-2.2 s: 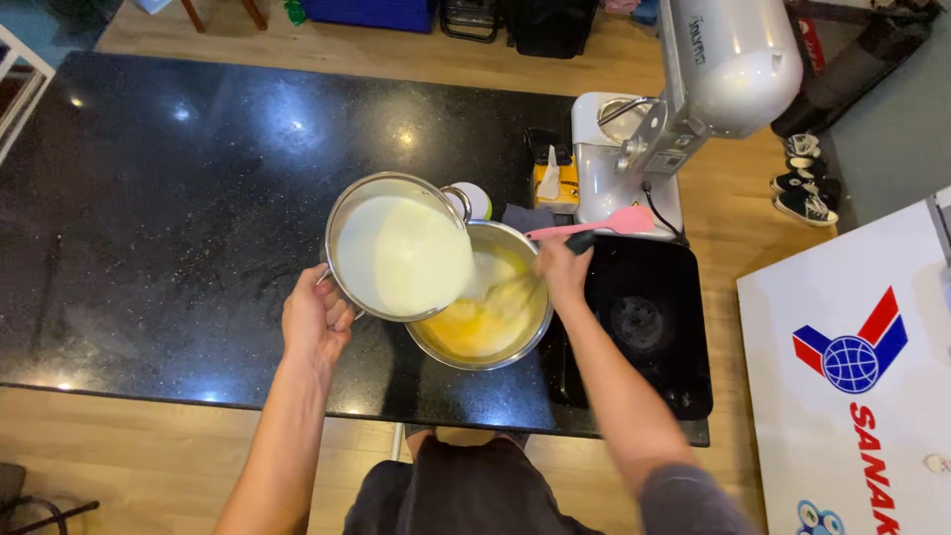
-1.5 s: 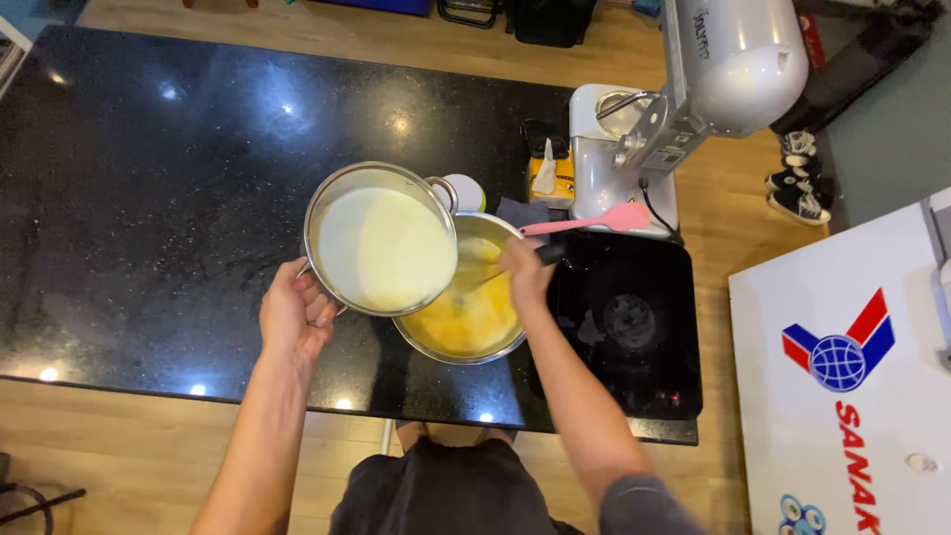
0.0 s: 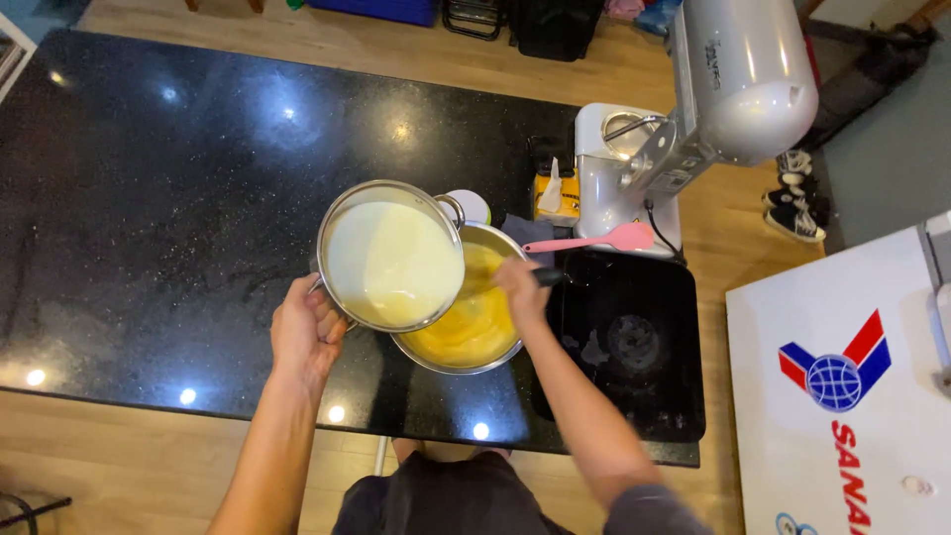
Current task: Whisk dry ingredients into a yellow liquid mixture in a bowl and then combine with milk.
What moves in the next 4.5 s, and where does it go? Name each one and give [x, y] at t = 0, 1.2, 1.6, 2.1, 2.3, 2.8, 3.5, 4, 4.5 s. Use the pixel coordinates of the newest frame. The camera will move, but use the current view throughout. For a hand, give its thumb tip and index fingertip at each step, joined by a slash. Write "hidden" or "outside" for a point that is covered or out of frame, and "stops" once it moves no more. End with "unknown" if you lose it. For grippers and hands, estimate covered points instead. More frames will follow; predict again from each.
steel two-handled pot: [389, 256] [382, 256] [388, 256] [376, 262] [382, 258] [380, 251] [370, 250] stops
black-handled wire whisk: [508, 281] [521, 270] [499, 283] [528, 274] [492, 297] [530, 269] [516, 270] [491, 289] [528, 267]
left hand: [310, 274]/[306, 305] [304, 275]/[303, 303] [311, 275]/[308, 304] [299, 280]/[297, 309] [303, 275]/[302, 305] [300, 267]/[296, 297] [289, 267]/[285, 298] stops
right hand: [512, 263]/[517, 282] [522, 240]/[527, 261] [506, 262]/[512, 278] [526, 244]/[533, 264] [499, 263]/[505, 275] [522, 245]/[529, 267] [512, 246]/[522, 269] [495, 254]/[504, 272] [520, 238]/[526, 262]

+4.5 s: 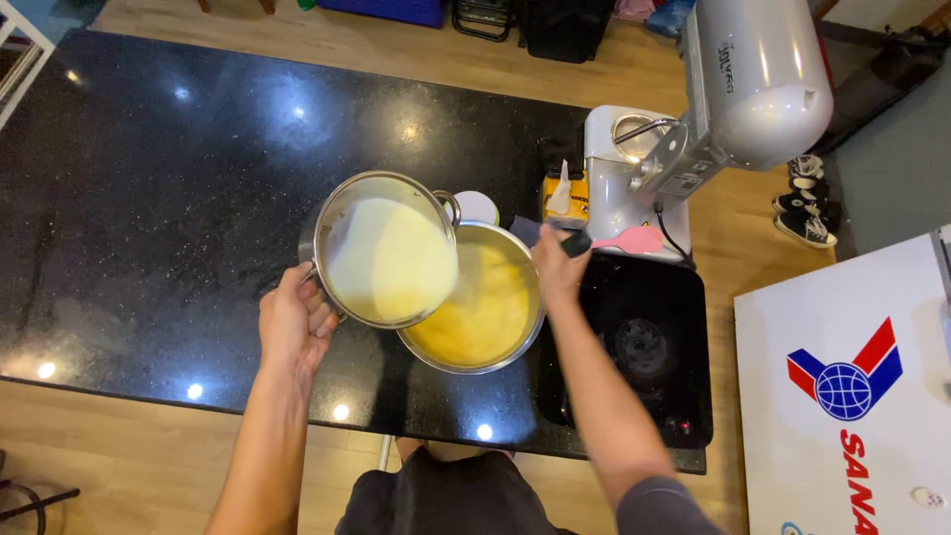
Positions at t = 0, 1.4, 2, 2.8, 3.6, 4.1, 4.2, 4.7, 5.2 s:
steel two-handled pot: [383, 250] [384, 249] [375, 241] [359, 241] [366, 241] [390, 245] [388, 242] [412, 230] [385, 215]
black-handled wire whisk: [538, 267] [507, 287] [497, 284] [535, 266] [491, 267] [532, 269] [519, 255] [522, 280] [492, 266]
left hand: [305, 263]/[300, 293] [305, 260]/[301, 291] [301, 252]/[296, 282] [299, 251]/[300, 283] [334, 271]/[337, 299] [377, 286]/[371, 309] [380, 286]/[373, 306] [396, 300]/[381, 317] [374, 292]/[367, 310]
right hand: [530, 238]/[536, 263] [509, 251]/[520, 266] [507, 249]/[519, 270] [521, 232]/[528, 253] [511, 233]/[507, 256] [512, 243]/[521, 260] [525, 234]/[530, 258] [512, 247]/[517, 263] [505, 239]/[509, 262]

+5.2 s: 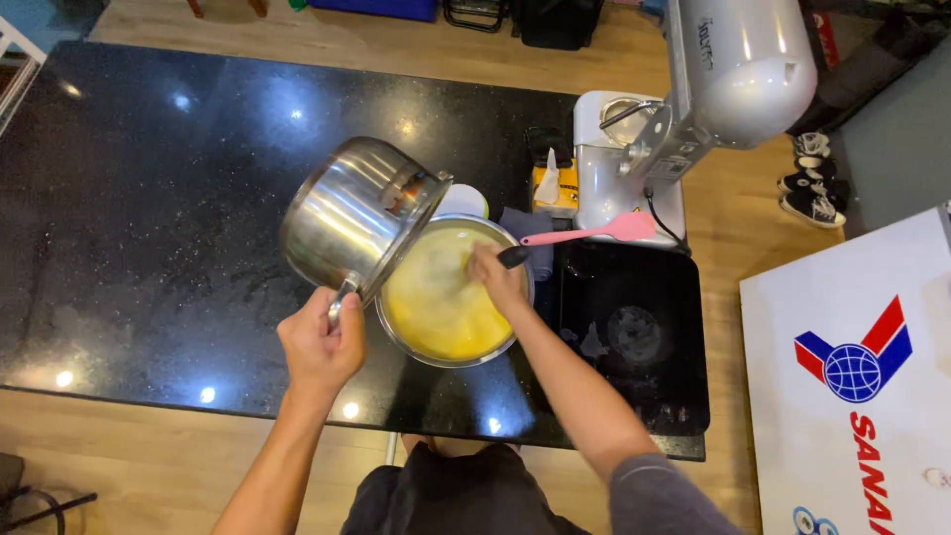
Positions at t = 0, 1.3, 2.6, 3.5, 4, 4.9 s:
steel two-handled pot: [363, 218] [306, 254] [609, 255] [654, 315] [642, 308] [642, 308]
black-handled wire whisk: [481, 266] [488, 257] [741, 279] [717, 320] stops
pink silicone spatula: [596, 232] [596, 232] [596, 232] [596, 232] [594, 230] [434, 169]
left hand: [353, 297]/[347, 316] [210, 311]/[209, 351] [518, 254]/[525, 259] [579, 283]/[582, 298] [407, 331]/[421, 331] [369, 319]/[377, 331]
right hand: [494, 239]/[499, 262] [496, 229]/[500, 251] [854, 256]/[808, 292] [638, 272]/[644, 280] [525, 238]/[545, 224] [480, 224]/[465, 193]

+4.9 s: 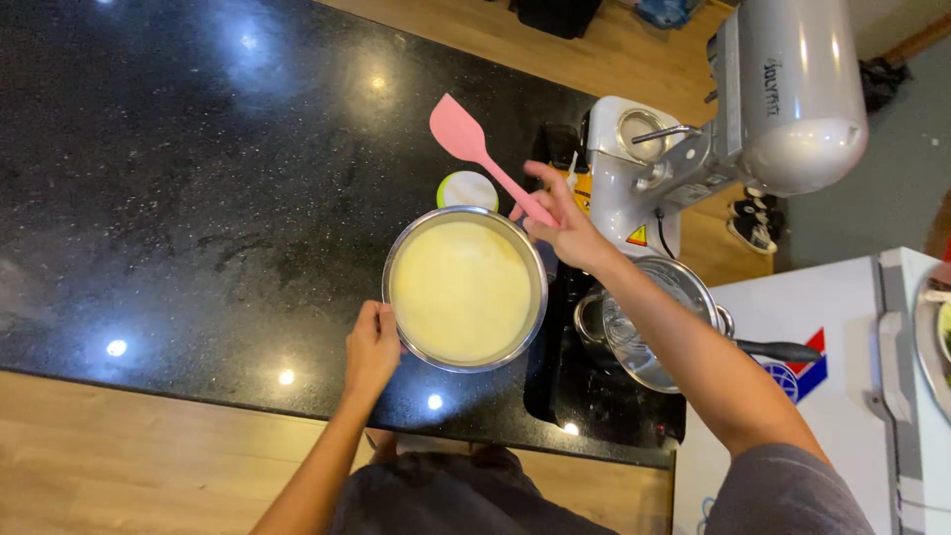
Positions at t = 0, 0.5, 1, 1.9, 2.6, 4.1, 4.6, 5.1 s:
steel mixing bowl: [464, 288] [456, 270] [504, 253] [596, 238] [606, 236] [660, 249] [689, 255] [700, 257]
pink silicone spatula: [487, 162] [479, 166] [565, 121] [692, 123] [704, 137] [780, 188] [869, 209] [896, 243]
left hand: [388, 307]/[391, 318] [388, 291]/[399, 312] [428, 274]/[439, 314] [539, 251]/[544, 292] [562, 251]/[561, 291] [655, 288]/[629, 322] [710, 306]/[677, 337] [771, 354]/[734, 361]
right hand: [526, 229]/[519, 194] [515, 205]/[516, 201] [588, 183]/[588, 180] [705, 178]/[695, 185] [716, 186]/[706, 193] [780, 242]/[765, 230] [826, 262]/[804, 252] [829, 282]/[806, 265]

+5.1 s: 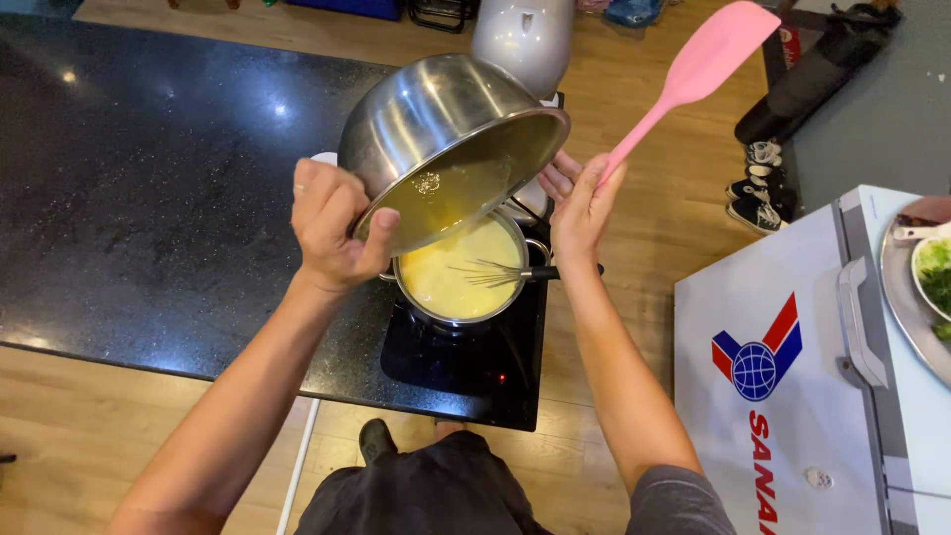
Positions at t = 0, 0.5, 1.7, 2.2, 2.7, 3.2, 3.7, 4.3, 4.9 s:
steel mixing bowl: [450, 156] [437, 197] [410, 192] [406, 210] [407, 200] [418, 193] [424, 185] [424, 205] [419, 204]
pink silicone spatula: [666, 103] [620, 175] [515, 203] [510, 151] [482, 169] [464, 228] [465, 243] [459, 241] [473, 255]
left hand: [394, 202]/[362, 216] [384, 170]/[354, 203] [376, 165]/[344, 196] [390, 170]/[358, 197] [382, 165]/[353, 192] [387, 157]/[356, 188] [376, 149]/[350, 183] [377, 166]/[341, 198] [362, 170]/[334, 205]
right hand: [601, 163]/[590, 154] [592, 239]/[590, 224] [556, 254]/[555, 253] [545, 194]/[539, 188] [533, 220]/[524, 214] [513, 261]/[514, 261] [501, 272]/[502, 270] [495, 269]/[498, 266] [503, 286]/[510, 285]

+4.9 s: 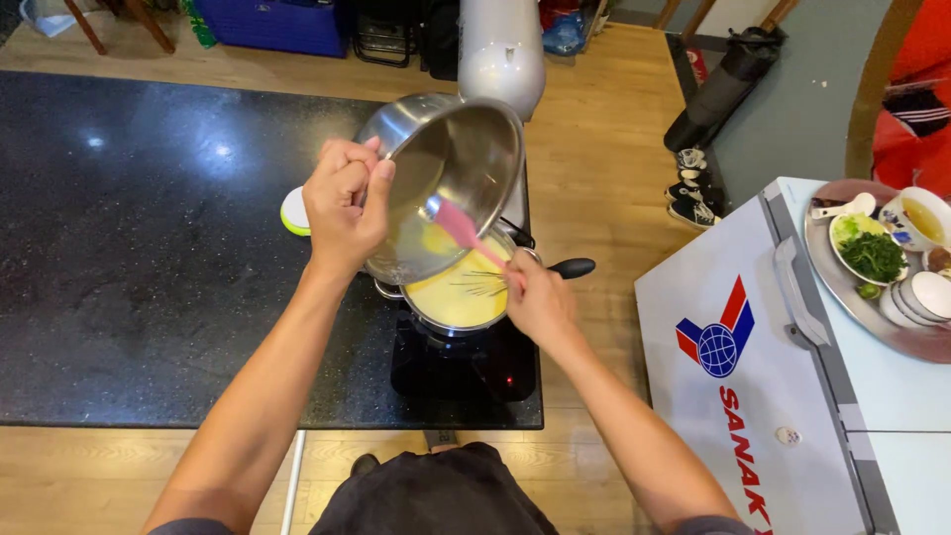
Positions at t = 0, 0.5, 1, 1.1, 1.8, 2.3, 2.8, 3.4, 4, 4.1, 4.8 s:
pink silicone spatula: [478, 245] [430, 113] [435, 103] [398, 167] [414, 222] [414, 231] [413, 236] [389, 226] [409, 203] [423, 200] [485, 125]
left hand: [388, 161]/[362, 196] [353, 118]/[327, 160] [332, 133]/[329, 162] [346, 131]/[336, 164] [362, 136]/[335, 175] [387, 151]/[357, 186] [364, 139]/[348, 176] [361, 131]/[332, 170] [394, 141]/[357, 175] [378, 137]/[349, 174] [409, 140]/[370, 173]
right hand: [509, 271]/[516, 269] [486, 131]/[466, 122] [489, 119]/[484, 109] [455, 167]/[429, 163] [454, 217]/[431, 216] [437, 236]/[436, 233] [444, 217]/[431, 223] [420, 213]/[403, 216] [431, 217]/[429, 212] [468, 223]/[451, 207] [506, 156]/[497, 141]

